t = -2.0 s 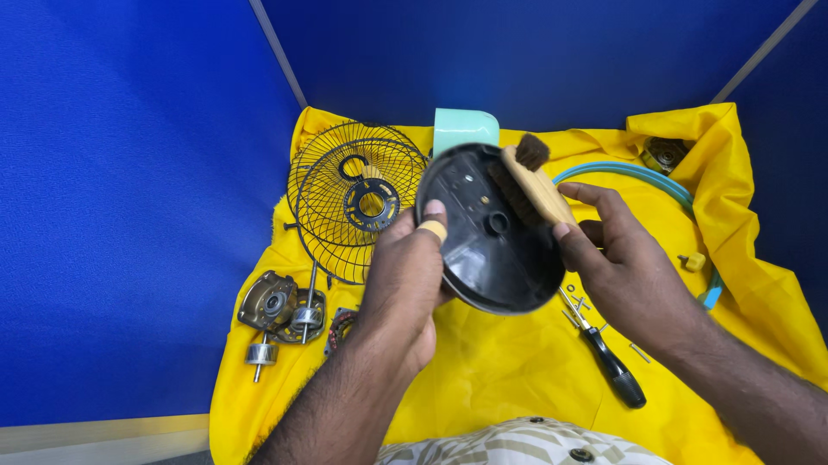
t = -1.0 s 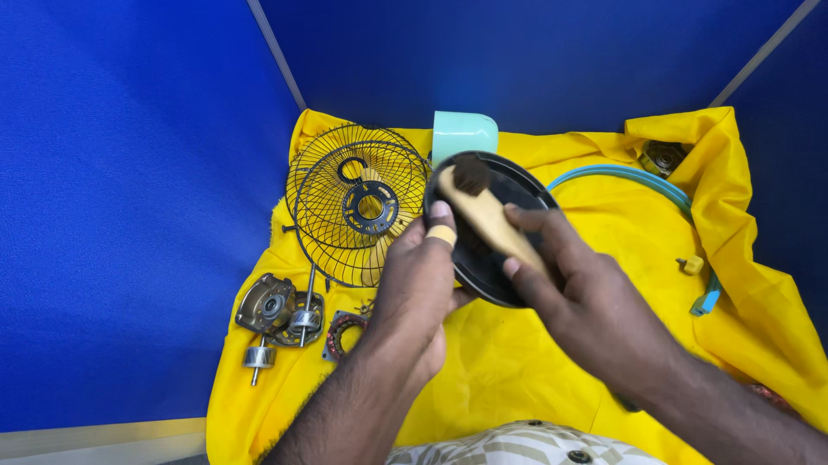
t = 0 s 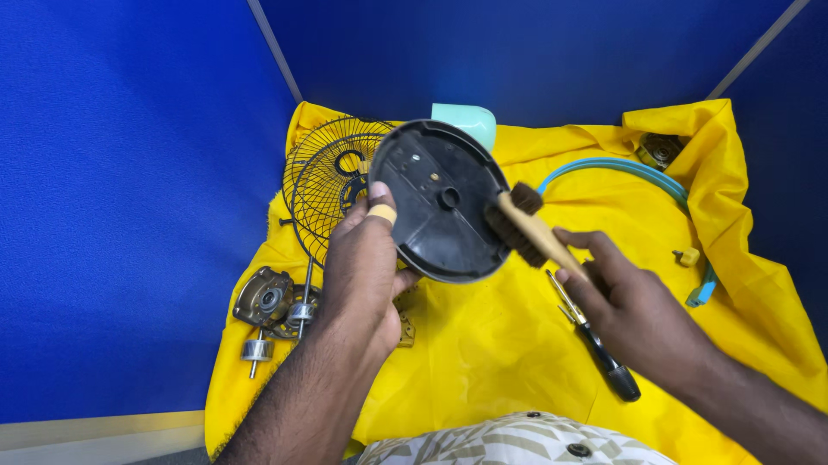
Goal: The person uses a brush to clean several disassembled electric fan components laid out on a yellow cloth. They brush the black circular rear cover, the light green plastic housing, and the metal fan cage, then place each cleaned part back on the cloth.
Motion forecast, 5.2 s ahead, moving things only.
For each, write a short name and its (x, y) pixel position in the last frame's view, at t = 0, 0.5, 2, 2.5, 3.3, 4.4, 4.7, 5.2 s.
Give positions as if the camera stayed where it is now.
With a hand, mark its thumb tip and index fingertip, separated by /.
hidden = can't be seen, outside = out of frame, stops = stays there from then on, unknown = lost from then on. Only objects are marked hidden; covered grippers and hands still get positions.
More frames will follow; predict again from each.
black round fan cover with yellow bracket: (442, 201) (451, 189) (522, 226) (603, 211) (562, 178) (577, 166) stops
wooden cleaning brush: (541, 238) (496, 264) (638, 245) (700, 237) (634, 182) (561, 188) (562, 178) (542, 156)
light green plastic motor housing: (464, 123) (464, 123) (464, 123) (464, 123) (464, 123) (515, 37) outside (486, 150)
left hand: (378, 180)/(409, 190) (379, 177)/(409, 180) (466, 288)/(528, 241) (464, 254)/(448, 270) (368, 212)/(364, 224) (457, 135)/(462, 68) (488, 115)/(452, 60) (484, 210)/(461, 223)
right hand: (551, 273)/(558, 240) (519, 306)/(516, 258) (640, 213)/(613, 236) (655, 228)/(668, 235) (603, 185)/(608, 191) (563, 210)/(563, 214) (580, 203)/(568, 221) (553, 183)/(547, 200)

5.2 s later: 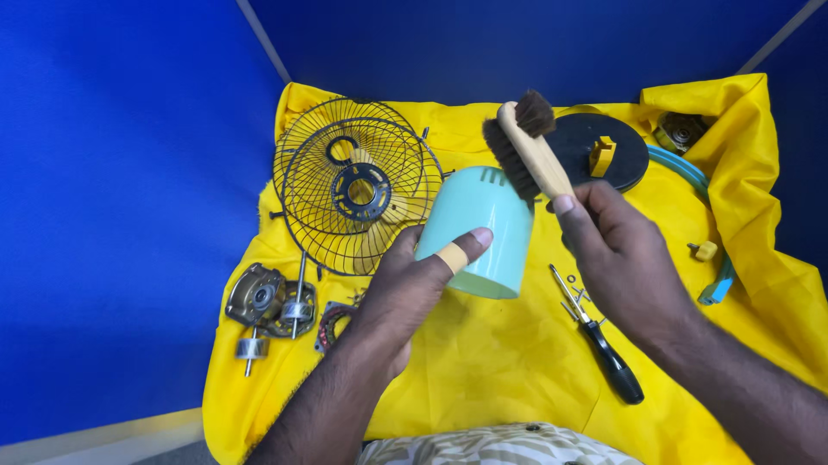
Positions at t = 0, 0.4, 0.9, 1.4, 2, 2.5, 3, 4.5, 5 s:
wooden cleaning brush: (543, 168) (524, 199) (495, 276) (505, 224) (483, 191) (473, 219) (480, 224) (536, 192) (527, 192)
light green plastic motor housing: (476, 232) (434, 236) (391, 219) (417, 248) (409, 225) (394, 216) (390, 205) (442, 216) (448, 234)
left hand: (478, 233)/(453, 235) (438, 256)/(406, 239) (366, 228)/(377, 239) (388, 262)/(394, 270) (379, 247)/(405, 242) (367, 232)/(383, 231) (404, 229)/(393, 220) (409, 230)/(432, 214) (424, 244)/(445, 238)
right hand: (555, 200)/(548, 216) (529, 236)/(534, 245) (509, 314)/(520, 299) (523, 269)/(526, 273) (510, 243)/(523, 251) (496, 270)/(521, 275) (499, 278)/(512, 283) (557, 250)/(560, 277) (554, 253)/(558, 271)

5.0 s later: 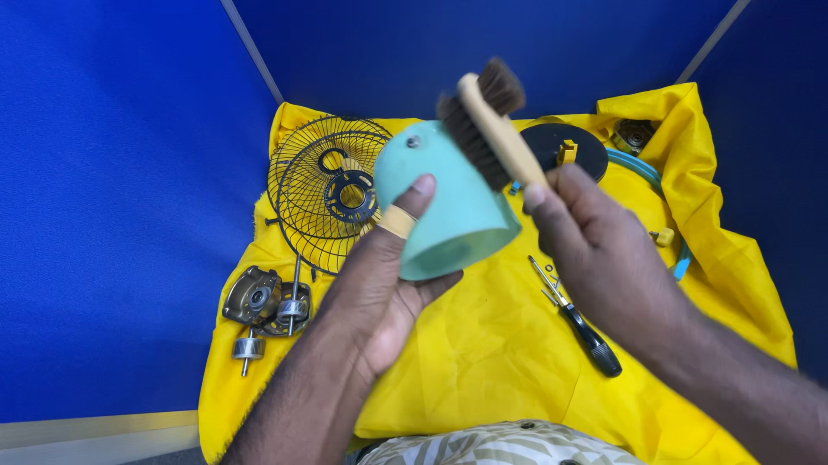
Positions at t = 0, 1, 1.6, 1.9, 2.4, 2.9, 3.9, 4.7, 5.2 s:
wooden cleaning brush: (512, 152) (496, 149) (501, 202) (511, 136) (502, 185) (504, 227) (522, 178) (517, 206) (525, 179)
light green plastic motor housing: (444, 200) (438, 216) (423, 223) (473, 243) (425, 208) (395, 193) (405, 177) (411, 206) (417, 188)
left hand: (423, 185)/(441, 202) (412, 184)/(433, 202) (409, 187)/(417, 200) (463, 212)/(465, 210) (387, 167)/(410, 172) (386, 162)/(397, 172) (362, 146)/(394, 146) (356, 164)/(414, 181) (370, 138)/(423, 157)
right hand: (539, 203)/(545, 225) (518, 185)/(531, 203) (522, 242)/(533, 258) (528, 172)/(535, 195) (535, 239)/(544, 256) (535, 270)/(545, 274) (555, 235)/(555, 262) (560, 264)/(559, 281) (555, 232)/(564, 256)

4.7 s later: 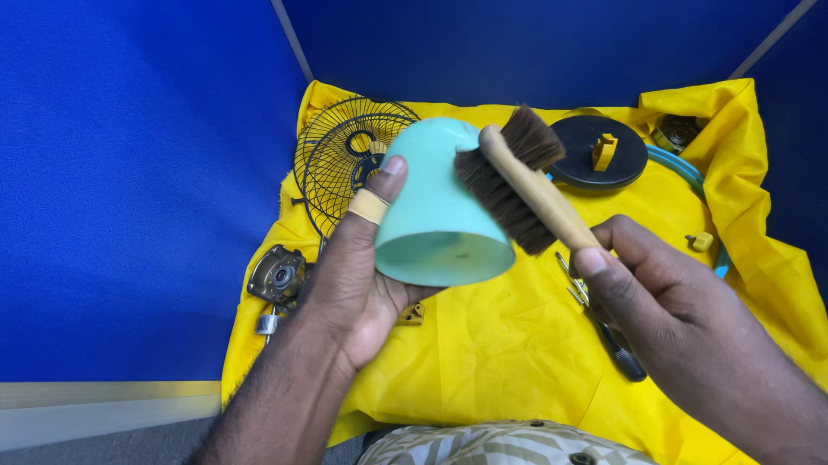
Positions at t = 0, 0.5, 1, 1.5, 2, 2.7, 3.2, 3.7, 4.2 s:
wooden cleaning brush: (550, 208) (561, 180) (557, 183) (538, 203) (551, 171) (566, 69) (537, 140) (452, 220) (460, 217)
light green plastic motor housing: (441, 203) (450, 185) (436, 178) (398, 178) (408, 153) (450, 145) (419, 140) (393, 131) (369, 132)
left hand: (390, 156)/(444, 176) (408, 131)/(455, 152) (385, 129)/(439, 143) (320, 135)/(398, 139) (326, 116)/(429, 112) (367, 111)/(473, 114) (314, 107)/(405, 100) (347, 100)/(377, 116) (334, 103)/(362, 127)
right hand: (593, 271)/(590, 289) (590, 237)/(596, 262) (592, 248)/(587, 269) (580, 264)/(571, 288) (585, 227)/(569, 265) (596, 122)/(570, 174) (565, 180)/(532, 213) (475, 250)/(472, 217) (492, 265)/(477, 249)

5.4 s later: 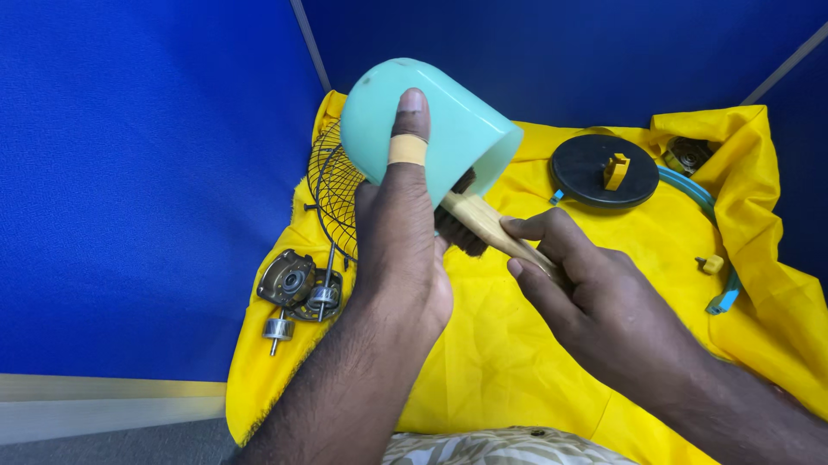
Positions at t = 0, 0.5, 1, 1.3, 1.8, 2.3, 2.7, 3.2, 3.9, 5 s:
wooden cleaning brush: (489, 227) (484, 234) (502, 225) (489, 226) (490, 217) (467, 216) (482, 229) (463, 247) (469, 257) (478, 239)
light green plastic motor housing: (430, 133) (446, 143) (480, 150) (466, 146) (458, 149) (454, 142) (452, 160) (438, 184) (454, 186) (462, 175)
left hand: (405, 110)/(428, 141) (414, 118)/(444, 140) (428, 140)/(464, 149) (379, 117)/(438, 128) (371, 129)/(423, 124) (361, 126)/(417, 117) (367, 153)/(419, 155) (329, 163)/(402, 148) (349, 143)/(417, 143) (350, 163)/(408, 142)
right hand: (514, 274)/(501, 257) (506, 275)/(491, 261) (525, 254)/(507, 254) (514, 265)/(515, 231) (500, 261)/(508, 214) (474, 228)/(471, 209) (475, 241)/(464, 240) (453, 223)/(457, 241) (474, 239)/(472, 253) (499, 263)/(480, 263)

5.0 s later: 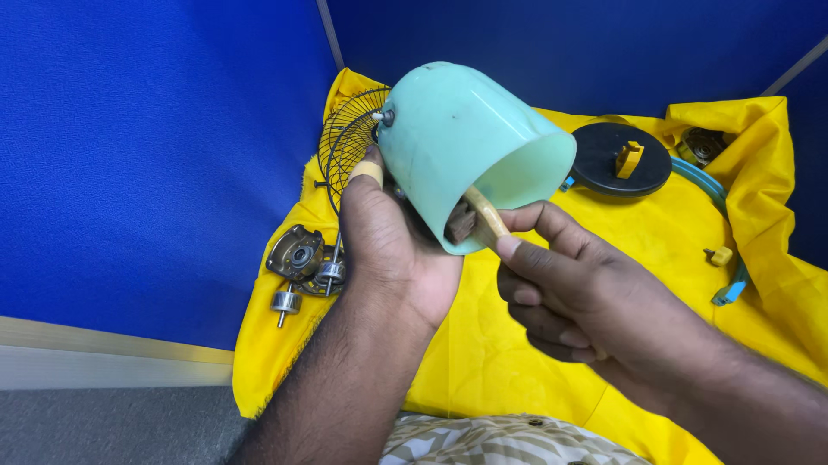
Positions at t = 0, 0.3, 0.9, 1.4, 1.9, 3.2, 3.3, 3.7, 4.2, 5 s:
wooden cleaning brush: (489, 217) (491, 232) (474, 238) (479, 234) (484, 236) (515, 186) (502, 213) (489, 226) (547, 197) (545, 248)
light green plastic motor housing: (474, 151) (481, 164) (453, 168) (454, 162) (457, 150) (441, 158) (451, 153) (455, 158) (431, 159) (433, 131)
left hand: (359, 136)/(419, 115) (379, 106)/(442, 114) (354, 127)/(413, 123) (349, 128)/(411, 131) (370, 119)/(419, 136) (367, 109)/(427, 116) (384, 98)/(431, 111) (389, 110)/(432, 126) (371, 121)/(412, 134) (342, 99)/(424, 95)
right hand: (510, 241)/(490, 242) (491, 247)/(493, 226) (508, 276)/(502, 260) (500, 273)/(503, 242) (509, 286)/(514, 252) (517, 257)/(537, 216) (516, 259)/(535, 222) (505, 258)/(512, 235) (601, 220)/(624, 238) (559, 277)/(575, 269)

